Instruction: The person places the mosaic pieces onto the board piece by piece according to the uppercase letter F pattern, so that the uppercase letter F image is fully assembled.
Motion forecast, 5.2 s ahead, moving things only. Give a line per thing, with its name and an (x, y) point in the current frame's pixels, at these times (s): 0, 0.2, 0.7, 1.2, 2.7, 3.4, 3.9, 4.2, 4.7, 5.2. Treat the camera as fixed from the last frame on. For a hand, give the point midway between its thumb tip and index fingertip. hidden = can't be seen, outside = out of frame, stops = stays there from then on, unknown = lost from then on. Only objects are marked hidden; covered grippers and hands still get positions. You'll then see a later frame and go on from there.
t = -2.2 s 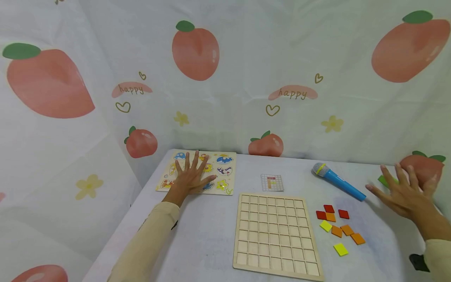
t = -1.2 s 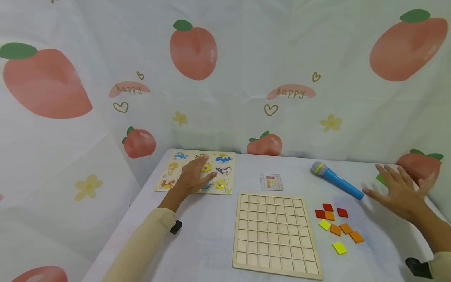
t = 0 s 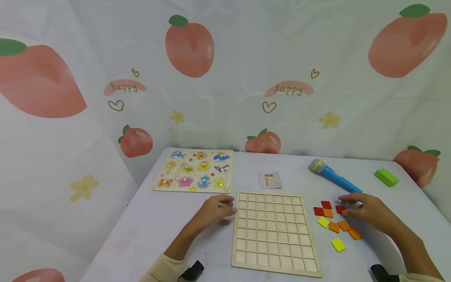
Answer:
red square mosaic tile: (340, 209) (340, 209) (341, 210) (342, 209) (285, 200) (269, 204) (263, 205) stops
left hand: (234, 207) (236, 210) (236, 213) stops
right hand: (341, 208) (341, 210) (342, 214) (342, 214) (284, 202) (266, 206) (260, 208) (259, 207) (258, 207) (267, 205)

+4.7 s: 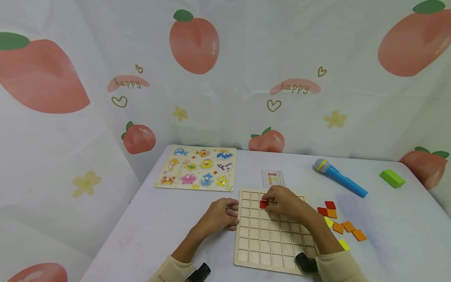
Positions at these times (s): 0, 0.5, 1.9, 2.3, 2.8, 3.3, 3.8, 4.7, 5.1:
red square mosaic tile: (330, 204) (330, 204) (330, 204) (330, 204) (331, 205) (334, 204) (335, 205) (322, 200) (310, 200)
right hand: (261, 207) (270, 205) (319, 203) (325, 203) (329, 203) (333, 205) (335, 207) (321, 203) (310, 203)

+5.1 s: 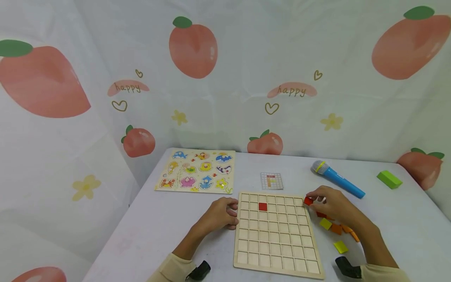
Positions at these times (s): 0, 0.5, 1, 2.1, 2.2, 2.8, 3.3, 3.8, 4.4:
red square mosaic tile: (308, 201) (294, 201) (281, 201) (272, 207) stops
right hand: (308, 204) (292, 203) (280, 204) (270, 208) (270, 208) (273, 207) (294, 202) (312, 206) (316, 212)

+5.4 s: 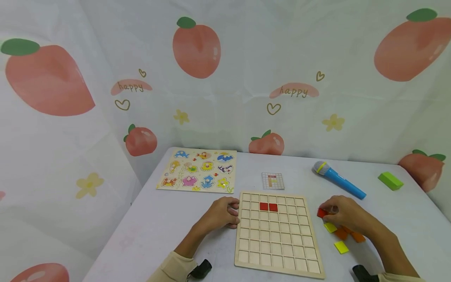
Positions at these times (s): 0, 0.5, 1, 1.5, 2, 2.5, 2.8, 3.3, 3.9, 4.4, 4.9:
red square mosaic tile: (322, 213) (310, 209) (293, 206) (283, 208) stops
right hand: (321, 215) (309, 212) (290, 210) (281, 211) (281, 211) (280, 212) (280, 212) (288, 209) (309, 214) (328, 219) (346, 228)

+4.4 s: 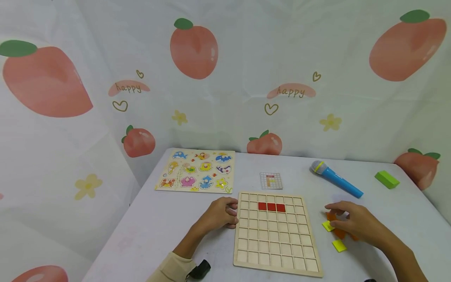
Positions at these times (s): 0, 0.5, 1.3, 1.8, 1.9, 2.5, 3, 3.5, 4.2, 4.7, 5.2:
orange square mosaic tile: (354, 237) (355, 237) (357, 236) (359, 239) (359, 239) (353, 234) (328, 221) (308, 215) (292, 213) (285, 213) (275, 210)
right hand: (326, 218) (343, 226) (354, 240) (360, 245) (360, 245) (352, 237) (326, 224) (306, 219) (288, 217) (281, 216) (272, 214)

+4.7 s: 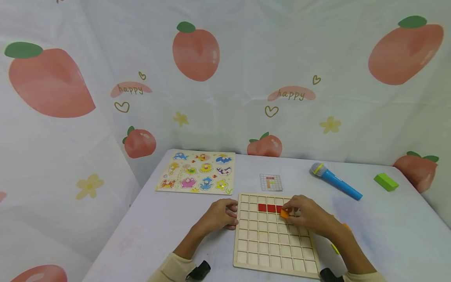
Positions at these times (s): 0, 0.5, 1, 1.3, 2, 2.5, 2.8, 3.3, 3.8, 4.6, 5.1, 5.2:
orange square mosaic tile: (285, 214) (275, 211) (268, 213) (264, 214) stops
right hand: (281, 218) (272, 215) (265, 216) (261, 217) (260, 218) (261, 219) (262, 217) (275, 216) (294, 217) (327, 222) (336, 227) (338, 228)

